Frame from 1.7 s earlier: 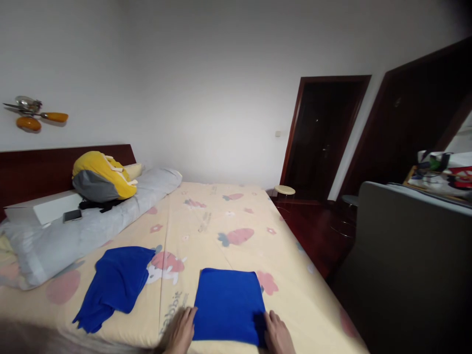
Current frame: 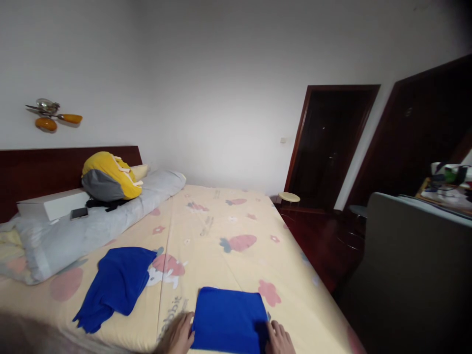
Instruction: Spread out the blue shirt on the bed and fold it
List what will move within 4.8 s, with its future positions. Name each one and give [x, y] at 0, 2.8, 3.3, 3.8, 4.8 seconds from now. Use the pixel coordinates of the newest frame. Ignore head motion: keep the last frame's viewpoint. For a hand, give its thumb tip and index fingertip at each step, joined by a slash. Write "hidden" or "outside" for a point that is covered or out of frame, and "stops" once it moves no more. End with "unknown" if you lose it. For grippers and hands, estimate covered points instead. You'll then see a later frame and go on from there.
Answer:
blue cloth: [231, 321] [232, 330] [231, 327] [230, 318] [229, 306]
left hand: [187, 333]/[196, 315] [204, 337]/[214, 310] [203, 350]/[217, 322] [196, 318]/[203, 305] [205, 320]/[215, 295]
right hand: [272, 340]/[263, 323] [255, 346]/[243, 316] outside/[250, 325] [266, 327]/[259, 314] [248, 319]/[246, 299]

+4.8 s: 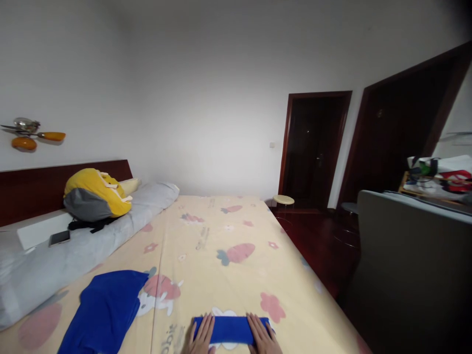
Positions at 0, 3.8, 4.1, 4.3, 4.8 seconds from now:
blue cloth: [231, 329] hidden [326, 316] stops
blue cloth: [105, 312] [102, 312] [108, 304] [129, 313] [161, 346]
left hand: [206, 350]/[215, 318] [111, 315]/[111, 312] [156, 268]/[156, 258] [201, 286]/[204, 275] [226, 340]/[231, 318]

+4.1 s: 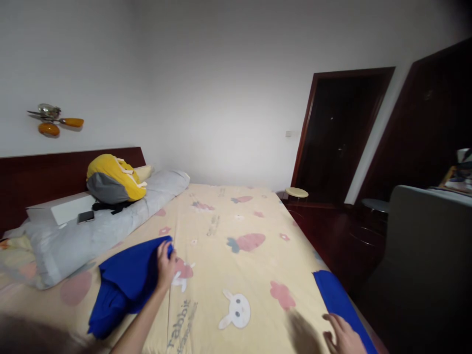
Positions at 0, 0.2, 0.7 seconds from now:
blue cloth: [131, 278] [150, 287] [178, 317]
left hand: [172, 250]/[171, 240] [214, 270]/[216, 260] [237, 319]/[242, 301]
right hand: [326, 329]/[321, 320] [278, 326]/[270, 313] [255, 313]/[255, 318]

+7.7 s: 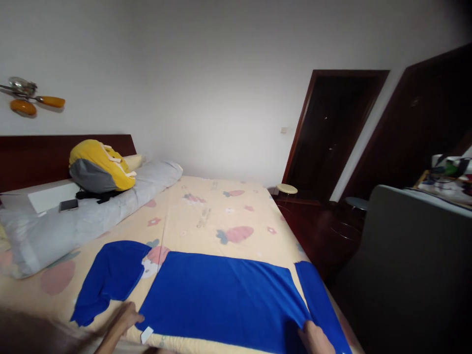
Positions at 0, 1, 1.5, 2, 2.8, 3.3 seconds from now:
blue cloth: [223, 300] [226, 294] [225, 292] [226, 290] [225, 286] [225, 281]
right hand: [302, 329]/[303, 334] [261, 317]/[259, 299] [256, 309]/[258, 291] [241, 297]/[243, 283] [223, 289]/[223, 275] [275, 278]/[281, 270]

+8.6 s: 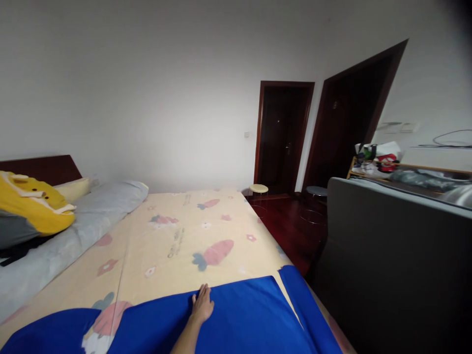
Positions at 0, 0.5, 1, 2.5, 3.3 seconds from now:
blue cloth: [215, 321] [217, 320] [212, 314] [195, 323] [198, 322]
left hand: [209, 304]/[210, 288] [205, 284]/[211, 280] [176, 250]/[178, 244] unknown

